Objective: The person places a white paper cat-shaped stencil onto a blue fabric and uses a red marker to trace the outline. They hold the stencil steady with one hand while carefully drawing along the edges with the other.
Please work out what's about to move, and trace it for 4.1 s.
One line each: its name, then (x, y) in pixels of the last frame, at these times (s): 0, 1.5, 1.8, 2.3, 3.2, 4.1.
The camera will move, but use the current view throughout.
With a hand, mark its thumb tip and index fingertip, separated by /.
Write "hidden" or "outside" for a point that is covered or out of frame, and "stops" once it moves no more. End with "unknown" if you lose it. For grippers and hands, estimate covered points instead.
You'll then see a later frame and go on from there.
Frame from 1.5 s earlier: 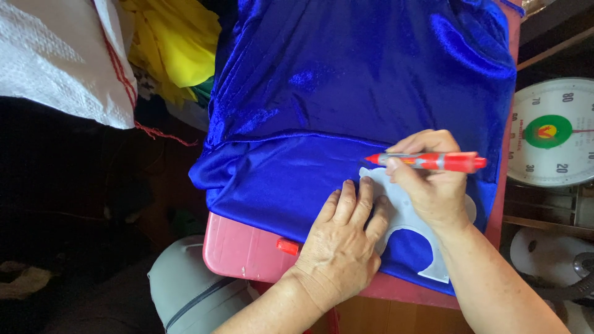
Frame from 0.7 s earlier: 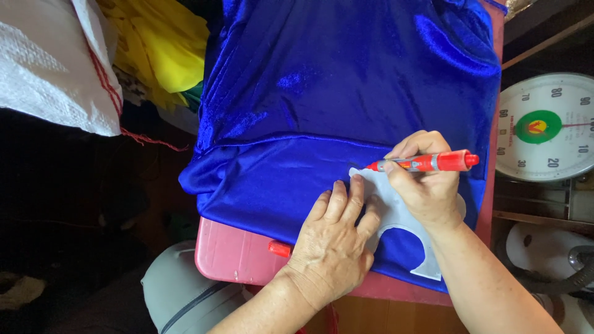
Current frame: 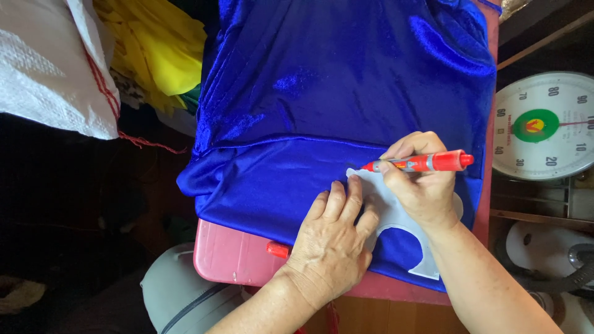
red marker pen: (418, 163) (446, 153) (435, 156) (442, 165) (443, 169) (454, 168)
left hand: (366, 245)/(371, 203) (372, 221)/(388, 179) (373, 222)/(386, 184) stops
right hand: (382, 162)/(400, 158) (410, 155)/(430, 147) (402, 156)/(418, 150) (408, 162)/(426, 160) (409, 159)/(428, 160) (420, 158)/(439, 159)

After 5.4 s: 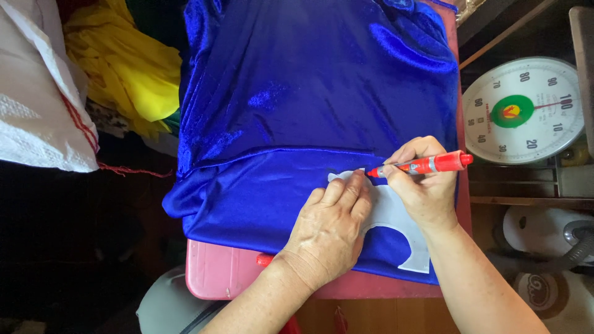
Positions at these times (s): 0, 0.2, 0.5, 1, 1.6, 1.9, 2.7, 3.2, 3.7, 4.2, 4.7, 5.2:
red marker pen: (420, 167) (421, 165) (426, 164) (423, 163) (427, 161) (422, 163) (427, 162) (433, 161) (430, 162) (425, 165) (427, 170) (429, 171)
left hand: (361, 232)/(369, 181) (360, 231)/(369, 181) (361, 234)/(371, 184) (360, 233)/(367, 191) (358, 231)/(366, 194) (361, 230)/(366, 195) (361, 228)/(368, 192) (358, 226)/(366, 193) (360, 226)/(369, 185) (362, 230)/(373, 189) stops
right hand: (386, 166)/(403, 163) (389, 163)/(405, 160) (395, 161)/(409, 158) (389, 160)/(407, 158) (392, 157)/(410, 156) (392, 159)/(405, 158) (395, 159)/(411, 157) (403, 158)/(417, 155) (398, 161)/(413, 158) (393, 164)/(408, 160) (392, 168)/(410, 164) (393, 169)/(413, 166)

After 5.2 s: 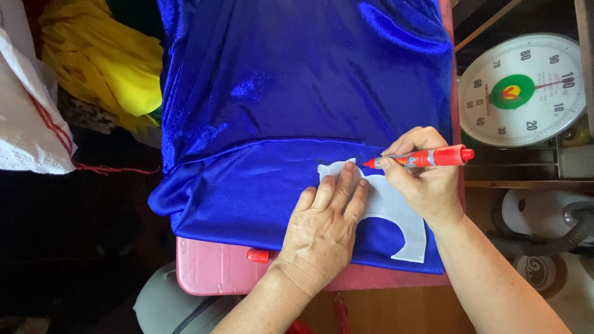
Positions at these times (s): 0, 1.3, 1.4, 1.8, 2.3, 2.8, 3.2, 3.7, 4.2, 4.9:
red marker pen: (419, 160) (420, 162) (421, 162) (421, 160) (429, 162) (424, 186) (422, 186) (432, 186) (428, 184) (443, 185)
right hand: (382, 158)/(402, 155) (386, 166)/(401, 162) (389, 165)/(403, 161) (386, 161)/(404, 159) (392, 163)/(411, 158) (391, 181)/(409, 178) (389, 181)/(407, 177) (396, 177)/(416, 177) (395, 178)/(413, 175) (409, 175)/(429, 175)

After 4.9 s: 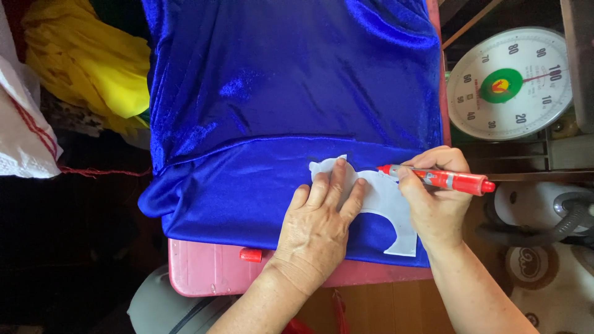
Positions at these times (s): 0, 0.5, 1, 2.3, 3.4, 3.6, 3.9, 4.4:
red marker pen: (434, 178) (420, 177) (436, 177) (451, 171) (482, 237) (481, 237) (480, 239) (487, 245)
left hand: (343, 222)/(363, 180) (345, 219)/(364, 179) (345, 219)/(363, 180) (377, 230)/(394, 194) (376, 240)/(399, 207) (380, 243)/(402, 210) (393, 252)/(405, 213) (397, 244)/(403, 210)
right hand: (402, 169)/(421, 169) (390, 171)/(407, 167) (403, 168)/(422, 169) (421, 161)/(437, 160) (443, 218)/(471, 225) (442, 217)/(469, 224) (440, 218)/(468, 226) (446, 223)/(472, 232)

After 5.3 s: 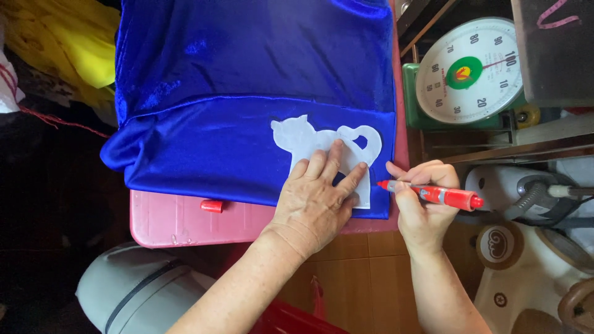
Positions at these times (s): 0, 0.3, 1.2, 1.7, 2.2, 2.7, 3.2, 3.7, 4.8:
red marker pen: (430, 193) (431, 194) (430, 201) (431, 203) (432, 203) (432, 206) (429, 209) (428, 210) (433, 152)
right hand: (396, 178)/(418, 185) (397, 179)/(419, 184) (395, 187)/(416, 192) (398, 191)/(419, 196) (400, 192)/(420, 195) (398, 195)/(416, 199) (394, 202)/(411, 206) (394, 206)/(410, 208) (402, 138)/(423, 140)

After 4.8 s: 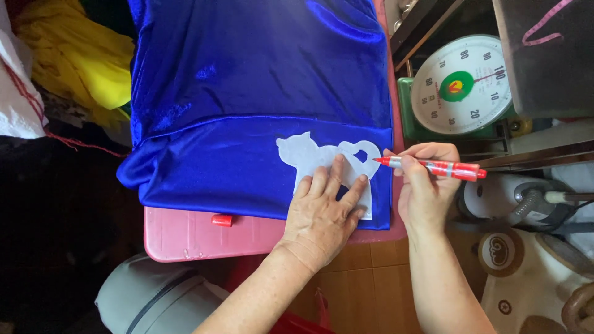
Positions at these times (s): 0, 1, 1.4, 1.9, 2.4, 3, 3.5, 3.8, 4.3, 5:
red marker pen: (430, 167) (436, 170) (420, 169) (404, 165) (409, 165) (405, 166) stops
right hand: (400, 155)/(420, 156) (410, 153)/(431, 159) (396, 159)/(414, 158) (378, 157)/(397, 155) (383, 158)/(402, 154) (379, 159)/(397, 154) stops

